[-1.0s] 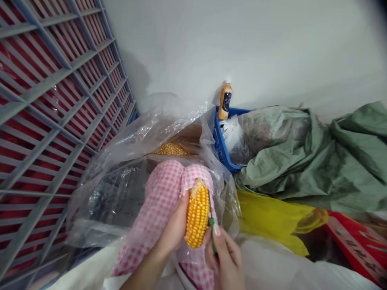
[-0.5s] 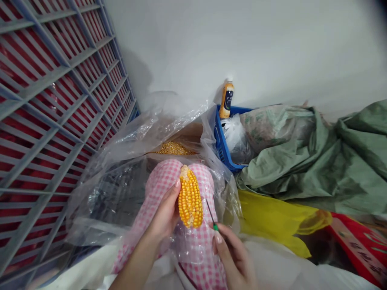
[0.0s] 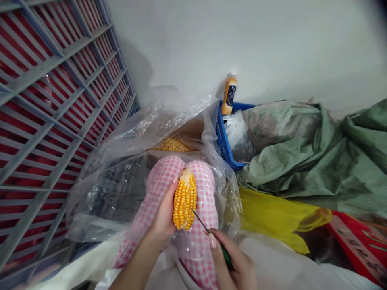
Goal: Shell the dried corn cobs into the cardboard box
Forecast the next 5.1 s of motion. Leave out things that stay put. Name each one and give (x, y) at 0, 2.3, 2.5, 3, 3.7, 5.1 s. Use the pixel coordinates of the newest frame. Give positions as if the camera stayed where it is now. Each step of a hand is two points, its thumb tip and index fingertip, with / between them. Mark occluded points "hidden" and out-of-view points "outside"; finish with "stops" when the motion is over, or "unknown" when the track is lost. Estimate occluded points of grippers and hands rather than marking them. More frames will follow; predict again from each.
green-handled screwdriver: hidden (209, 229) (216, 222) (209, 219) (199, 208) hidden
left hand: (179, 180)/(192, 180) (184, 181)/(189, 183) (191, 185)/(195, 186) (186, 178)/(189, 184) (177, 174)/(187, 177) unknown

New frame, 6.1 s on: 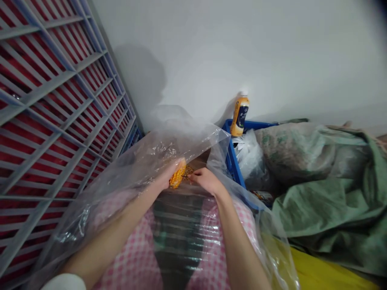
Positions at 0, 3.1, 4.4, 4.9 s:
right hand: (189, 175)/(191, 184) (187, 179)/(190, 189) (182, 180)/(182, 182) (186, 176)/(185, 181)

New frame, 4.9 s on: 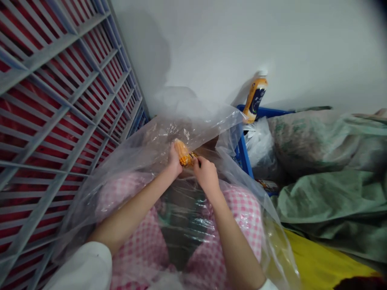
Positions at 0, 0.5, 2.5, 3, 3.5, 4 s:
yellow dried corn cob: (183, 153) (189, 155) (188, 164) (190, 163) (191, 163) (187, 158)
green-handled screwdriver: (197, 160) (204, 162) (208, 161) stops
left hand: (175, 143)/(187, 143) (188, 139)/(196, 145) (188, 151)/(197, 155) (191, 149)/(201, 159) (190, 148)/(202, 157) (186, 145)/(197, 152)
right hand: (195, 160)/(193, 165) (200, 161)/(199, 168) (205, 159)/(208, 167) (205, 163)/(207, 169) (204, 161)/(206, 169) (204, 159)/(209, 169)

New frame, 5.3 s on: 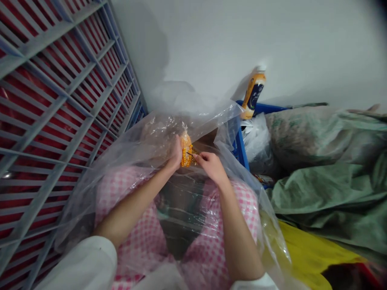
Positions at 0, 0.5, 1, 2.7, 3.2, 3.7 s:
yellow dried corn cob: (186, 150) (184, 149) (181, 145) (176, 149) (179, 145) (177, 150)
green-handled screwdriver: (197, 156) (193, 151) (199, 155) (197, 156) (193, 162) (190, 159)
left hand: (177, 137)/(190, 140) (175, 138)/(188, 140) (172, 134)/(185, 137) (168, 140)/(178, 137) (168, 136)/(180, 136) (172, 145)/(182, 140)
right hand: (195, 154)/(199, 165) (185, 148)/(189, 152) (197, 153)/(194, 155) (194, 155)/(193, 164) (190, 162)/(190, 171) (188, 157)/(187, 164)

